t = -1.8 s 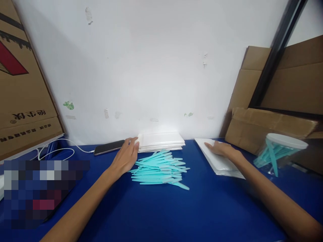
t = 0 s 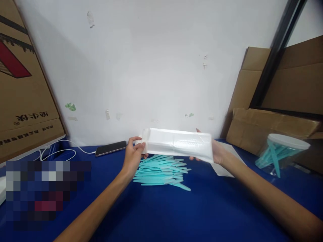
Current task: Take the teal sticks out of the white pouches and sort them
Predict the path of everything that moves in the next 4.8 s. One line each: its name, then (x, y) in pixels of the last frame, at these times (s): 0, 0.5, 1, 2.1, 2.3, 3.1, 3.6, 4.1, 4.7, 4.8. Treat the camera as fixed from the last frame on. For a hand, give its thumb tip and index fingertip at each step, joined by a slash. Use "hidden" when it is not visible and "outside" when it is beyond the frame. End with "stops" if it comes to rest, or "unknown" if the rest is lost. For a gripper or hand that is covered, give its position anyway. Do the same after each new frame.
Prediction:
white bubble pouch: (177, 144) (172, 140) (173, 143) (173, 139) (174, 138) (175, 139) (177, 141) (178, 143) (179, 146) (179, 146)
left hand: (147, 142)/(141, 140) (147, 145)/(146, 137) (150, 146)/(152, 142) (160, 156)/(159, 145) (160, 156)/(160, 146) (162, 160)/(160, 149) (161, 166)/(161, 159) (160, 170)/(157, 167) (159, 174)/(159, 173) (160, 175)/(159, 174)
right hand: (195, 131)/(183, 142) (191, 136)/(186, 138) (191, 135)/(189, 140) (206, 124)/(195, 123) (208, 124)/(197, 123) (205, 127)/(198, 125) (201, 129)/(196, 132) (200, 130)/(194, 132) stops

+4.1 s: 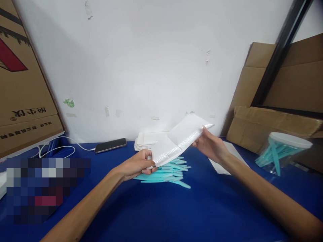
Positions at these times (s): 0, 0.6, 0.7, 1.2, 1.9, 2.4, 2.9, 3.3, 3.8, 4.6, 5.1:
white bubble pouch: (179, 140) (180, 143) (180, 143) (180, 144) (179, 146) (179, 143) (180, 141) (194, 130) (201, 127) (207, 127) (210, 127)
bunch of teal sticks: hidden hidden hidden hidden hidden hidden (158, 157) (161, 147) (158, 140) (162, 141) (165, 143)
left hand: (160, 168)/(157, 165) (160, 172)/(159, 170) (160, 172)/(159, 171) (161, 175)/(159, 172) (158, 178)/(158, 174) (159, 172)/(164, 164) (165, 159)/(164, 158) (160, 152)/(156, 159) (151, 147)/(148, 154) (153, 150)/(148, 155) (155, 151)/(153, 156)
right hand: (201, 128)/(195, 130) (200, 130)/(193, 130) (200, 130)/(193, 131) (199, 132)/(192, 133) (198, 133)/(192, 138) (198, 130)/(193, 132) (200, 127)/(196, 128) (210, 125)/(214, 127) (220, 126)/(225, 125) (225, 125)/(229, 124) (229, 124)/(233, 123)

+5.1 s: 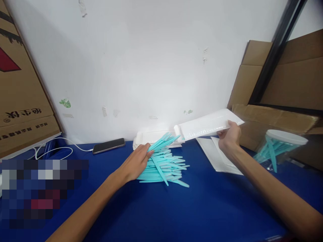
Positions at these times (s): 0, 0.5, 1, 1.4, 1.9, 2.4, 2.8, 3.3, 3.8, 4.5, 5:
white bubble pouch: (208, 125) (210, 116) (200, 120) (207, 116) (202, 120) (201, 122) (194, 125) (177, 131) (175, 128) (199, 116) (164, 138)
bunch of teal sticks: (163, 142) (162, 140) (161, 136) (160, 141) (167, 145) (163, 153) hidden hidden hidden hidden hidden
single teal stick: hidden hidden hidden (181, 126) (180, 130) (179, 129) (174, 136) hidden hidden (153, 133) hidden
left hand: (153, 151)/(151, 156) (153, 149)/(152, 155) (153, 146)/(152, 154) (149, 150)/(147, 154) (157, 153)/(155, 158) (153, 157)/(150, 158) (157, 155)/(155, 149) (157, 148)/(157, 145) (152, 149)/(153, 149) (143, 139)/(143, 140) (150, 152)/(150, 157)
right hand: (226, 122)/(230, 121) (225, 114)/(226, 112) (219, 115)/(220, 113) (226, 118)/(229, 115) (220, 119)/(224, 120) (219, 121)/(222, 121) (212, 122)/(217, 123) (197, 126)/(197, 125) (194, 128)/(190, 128) (211, 124)/(215, 127) (190, 132)/(186, 136)

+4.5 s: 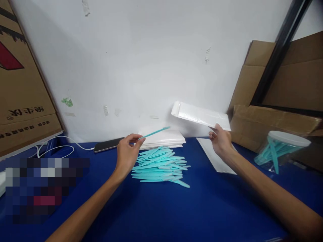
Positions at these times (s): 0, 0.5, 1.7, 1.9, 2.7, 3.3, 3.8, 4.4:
white bubble pouch: (201, 116) (165, 137) (163, 135) stops
white bubble pouch: (224, 157) (224, 157) (226, 157) (226, 156) (218, 135) (199, 173) (173, 147) (177, 140)
left hand: (144, 138)/(144, 139) (151, 152)/(151, 156) (155, 151)/(157, 150) (161, 160)/(163, 162) (157, 153)/(163, 145) (161, 151)/(165, 146) (143, 142)/(141, 136) (156, 146)/(153, 138)
right hand: (213, 124)/(216, 128) (192, 132)/(187, 136) (209, 144)/(217, 141) (217, 146)/(220, 144) (215, 124)/(209, 122) (191, 154)/(181, 154) (196, 146)/(185, 138) (194, 129)/(192, 131)

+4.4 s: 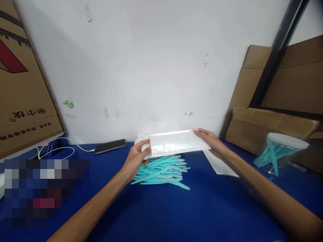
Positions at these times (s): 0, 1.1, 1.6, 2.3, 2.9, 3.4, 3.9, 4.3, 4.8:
white bubble pouch: (177, 143) (176, 142) (179, 145) (182, 145) (183, 148) (185, 142) (184, 141) (188, 140) (186, 144)
left hand: (157, 148)/(154, 140) (164, 161)/(161, 158) (167, 170)/(164, 165) (171, 163)/(168, 163) (175, 179)/(167, 174) (174, 162)/(170, 165) (170, 160)/(168, 163) (171, 163)/(169, 154) (165, 155)/(165, 148)
right hand: (194, 131)/(192, 133) (202, 128)/(193, 129) (201, 132)/(191, 130) (198, 129)/(190, 127) (199, 133)/(189, 126) (202, 127)/(195, 124) (197, 138)/(189, 135) (181, 157)/(182, 161) (175, 158)/(176, 169)

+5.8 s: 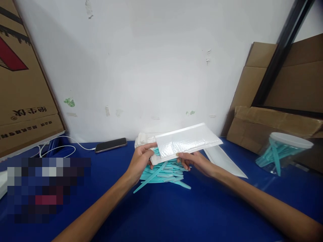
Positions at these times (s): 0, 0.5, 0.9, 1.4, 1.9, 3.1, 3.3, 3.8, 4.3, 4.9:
white bubble pouch: (186, 141) (186, 141) (186, 142) (186, 141) (188, 140) (184, 140) (186, 139) (187, 137) (211, 117) (222, 120)
bunch of teal sticks: (157, 151) (158, 152) (159, 154) (159, 157) (157, 155) (157, 159) (157, 161) (158, 157) (165, 146) (165, 153)
left hand: (156, 152)/(159, 144) (158, 153)/(160, 144) (162, 152)/(161, 144) (166, 160)/(168, 151) (166, 158)/(161, 143) (169, 161)/(164, 150) (172, 162)/(170, 155) (170, 159)/(170, 154) (162, 151)/(159, 161) (153, 157)/(151, 157)
right hand: (178, 154)/(178, 164) (179, 153)/(180, 163) (180, 154)/(181, 162) (178, 155)/(180, 162) (178, 156)/(181, 168) (177, 157)/(181, 167) (177, 159)/(180, 165) (178, 154)/(183, 163) (195, 136)/(197, 144) (207, 131)/(205, 133)

